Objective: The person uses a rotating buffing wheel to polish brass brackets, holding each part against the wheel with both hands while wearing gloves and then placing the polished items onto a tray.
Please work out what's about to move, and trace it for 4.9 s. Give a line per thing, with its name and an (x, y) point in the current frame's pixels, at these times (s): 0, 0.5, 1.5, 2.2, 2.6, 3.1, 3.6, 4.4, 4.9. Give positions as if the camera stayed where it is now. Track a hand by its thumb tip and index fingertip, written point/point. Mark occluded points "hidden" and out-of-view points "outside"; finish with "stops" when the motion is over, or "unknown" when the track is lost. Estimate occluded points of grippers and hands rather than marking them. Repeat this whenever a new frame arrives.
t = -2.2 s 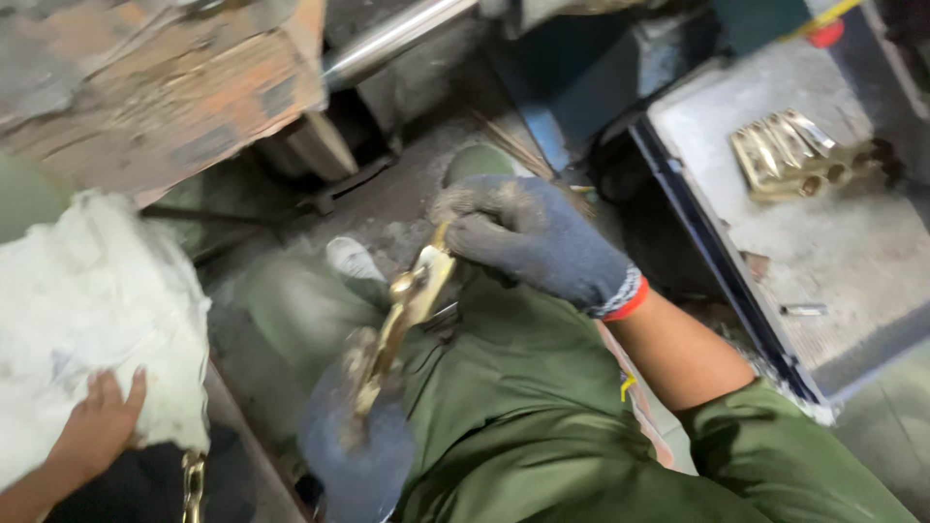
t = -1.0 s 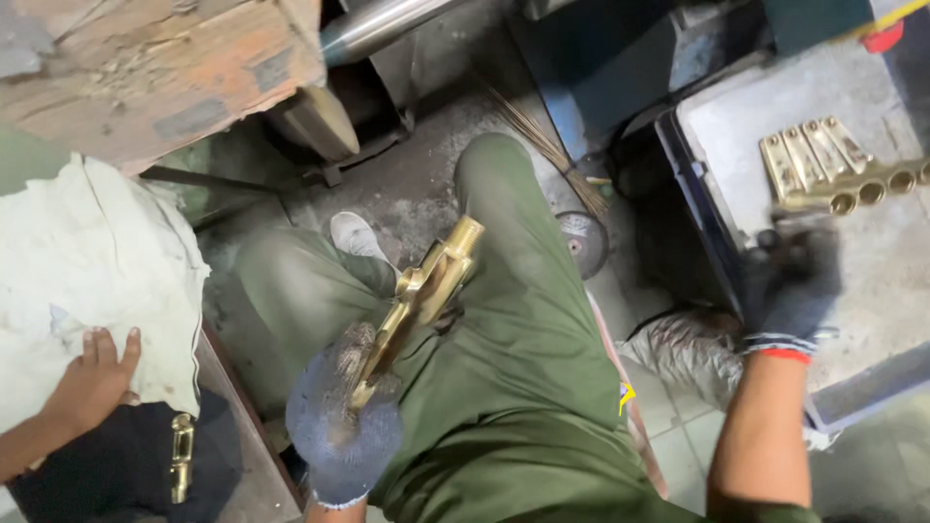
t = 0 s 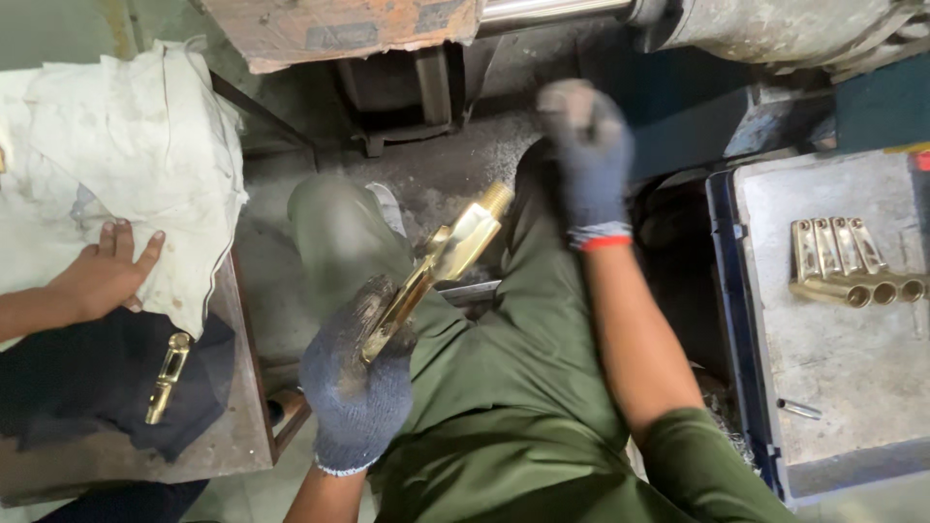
brass bracket with threaded end: (433, 270) (465, 276) (446, 203) (433, 156) (433, 157) (433, 154) (428, 150) stops
small reddish-brown polishing compound block: (564, 102) (803, 343) (774, 351) stops
left hand: (402, 326)/(378, 294) (419, 332)/(406, 293) (400, 225)/(412, 211) (403, 171)/(411, 172) (406, 181)/(412, 171) (408, 181)/(417, 172) (402, 171)/(410, 165) stops
right hand: (561, 114)/(560, 109) (781, 326)/(804, 338) (519, 179)/(494, 173) (485, 120)/(477, 126) (482, 126)/(471, 128) (478, 122)/(469, 133) (473, 111)/(471, 125) stops

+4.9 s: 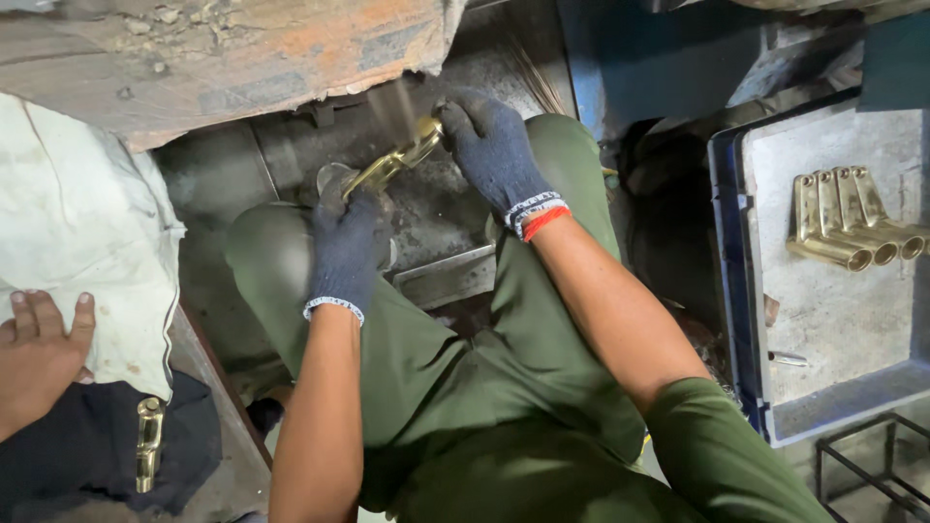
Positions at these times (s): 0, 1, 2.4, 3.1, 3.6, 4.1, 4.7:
brass bracket with threaded end: (392, 161) (453, 309) (450, 348) (412, 183) (410, 160) (465, 347) (423, 164)
left hand: (368, 188)/(375, 186) (430, 364)/(403, 331) (446, 403)/(412, 379) (440, 195)/(411, 219) (425, 171)/(407, 184) (462, 408)/(426, 385) (439, 164)/(417, 187)
right hand: (444, 106)/(442, 116) (529, 258)/(495, 238) (494, 280)/(463, 258) (414, 166)/(406, 165) (417, 154)/(415, 155) (504, 268)/(472, 247) (422, 134)/(403, 138)

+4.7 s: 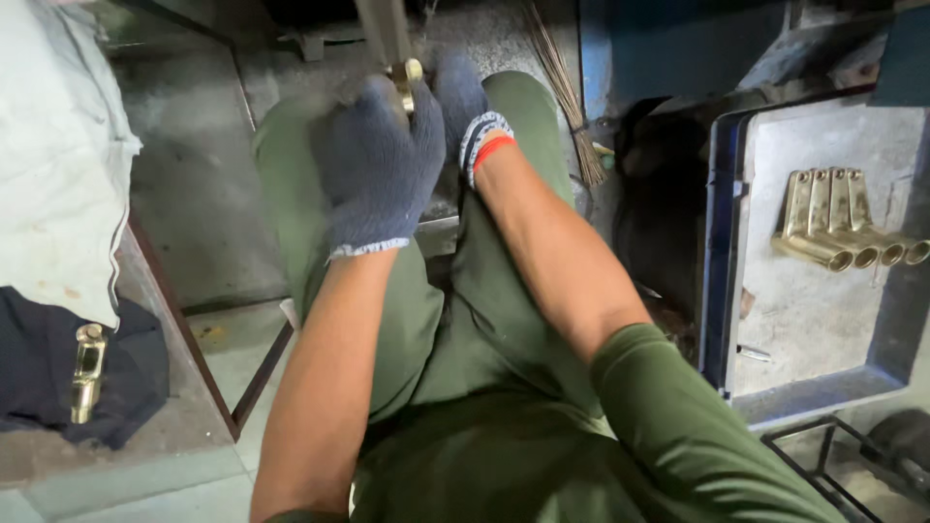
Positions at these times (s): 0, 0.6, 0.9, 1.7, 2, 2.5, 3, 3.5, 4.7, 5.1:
brass bracket with threaded end: (405, 84) (400, 89) (397, 88) (446, 301) (453, 293) (467, 270) (414, 107) (415, 127) (434, 330) (405, 123)
left hand: (421, 79)/(396, 104) (421, 85)/(396, 96) (414, 77)/(391, 91) (429, 358)/(395, 332) (446, 358)/(402, 328) (381, 254)/(395, 218) (412, 44)/(429, 43) (363, 88)/(387, 104) (378, 391)/(355, 359) (429, 160)/(396, 183)
right hand: (408, 55)/(387, 58) (415, 58)/(405, 68) (418, 49)/(408, 62) (519, 231)/(488, 188) (514, 218)/(488, 183) (546, 305)/(557, 277) (399, 135)/(435, 138) (438, 161)/(468, 150) (529, 276)/(504, 254) (416, 84)/(398, 86)

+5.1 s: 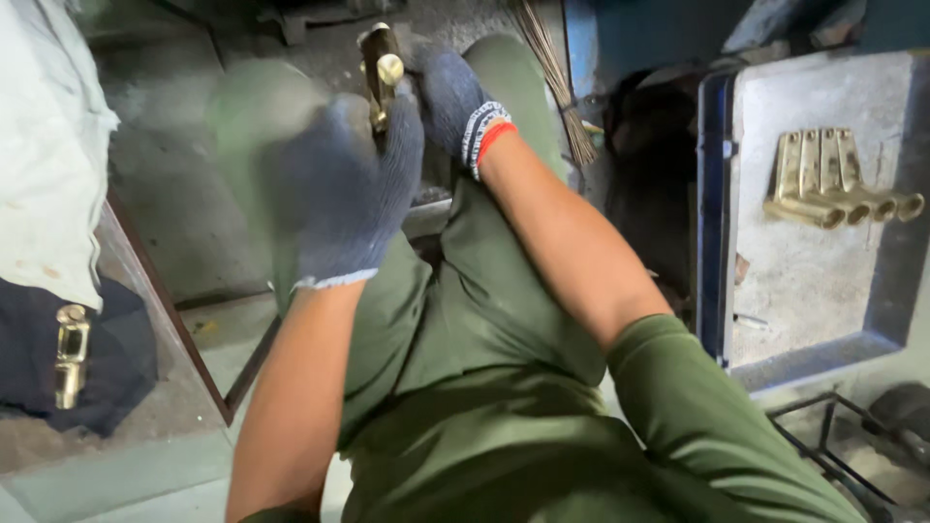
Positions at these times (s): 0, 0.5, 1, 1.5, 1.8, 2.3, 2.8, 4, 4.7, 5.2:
brass bracket with threaded end: (382, 76) (375, 53) (382, 55) (421, 221) (426, 244) (385, 274) (359, 290) outside outside outside
brass bracket with threaded end: (70, 356) (70, 356) (70, 356) (70, 356) (70, 356) (70, 356) (70, 356) (70, 356) (55, 354) (8, 350)
left hand: (405, 104)/(373, 133) (384, 48)/(392, 90) (370, 36)/(382, 66) (395, 301)/(375, 286) (397, 329)/(372, 307) (297, 324)/(265, 302) (279, 337)/(240, 320) outside (76, 392)/(52, 376) (14, 387)/outside
right hand: (393, 41)/(374, 44) (383, 18)/(366, 24) (390, 23)/(377, 34) (484, 135)/(451, 110) (502, 167)/(456, 136) (493, 237)/(467, 199) (468, 246)/(450, 200) (437, 149)/(433, 137) (433, 154)/(432, 140) (410, 196)/(402, 167)

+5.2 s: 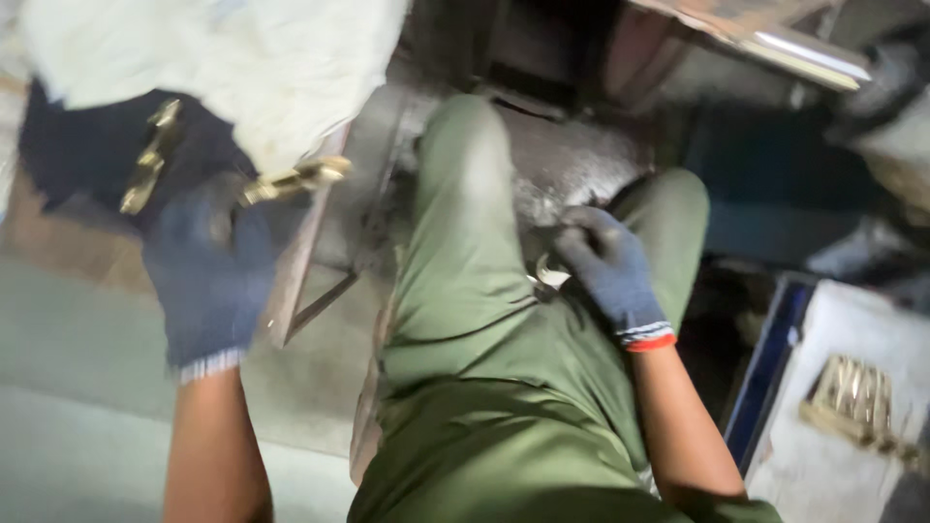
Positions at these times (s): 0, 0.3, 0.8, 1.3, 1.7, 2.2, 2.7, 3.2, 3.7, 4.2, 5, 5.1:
brass bracket with threaded end: (295, 180) (572, 272) (676, 315) (712, 330) (713, 334) (707, 332) (650, 267) (608, 146) (595, 138) (591, 143) (620, 259) (626, 265)
left hand: (254, 209)/(243, 191) (505, 275)/(515, 235) (676, 253)/(683, 242) (740, 270)/(758, 269) (735, 279)/(756, 271) (732, 261)/(742, 263) (577, 257)/(594, 232) (583, 156)/(577, 163) (574, 145)/(573, 142) (567, 138)/(569, 138) (554, 281)/(555, 251) (569, 292)/(564, 256)
right hand: (562, 240)/(564, 219) (610, 308)/(632, 265) (622, 394)/(681, 376) (631, 400)/(679, 392) (639, 405)/(690, 393) (639, 408)/(690, 394) (690, 298)/(689, 267) (644, 135)/(626, 154) (626, 139)/(613, 161) (623, 143)/(609, 162) (667, 261)/(671, 229) (671, 265)/(677, 230)

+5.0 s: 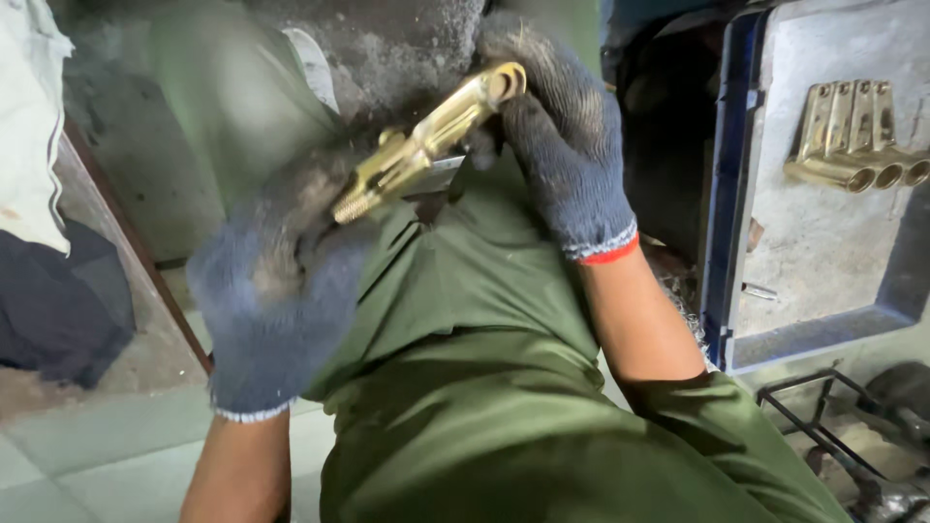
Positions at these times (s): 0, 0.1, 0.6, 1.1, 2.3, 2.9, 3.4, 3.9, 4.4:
brass bracket with threaded end: (429, 141) (429, 151) (397, 70) outside (396, 61) outside (392, 47) (451, 185) (396, 46)
left hand: (359, 217)/(328, 181) (371, 230)/(327, 191) (350, 150)/(325, 112) outside (387, 142)/(352, 111) outside (362, 130)/(327, 87) (379, 251)/(352, 202) (401, 101)/(365, 82)
right hand: (512, 99)/(499, 46) (513, 106)/(499, 47) (456, 43)/(439, 7) outside outside outside outside (542, 148)/(528, 109) outside

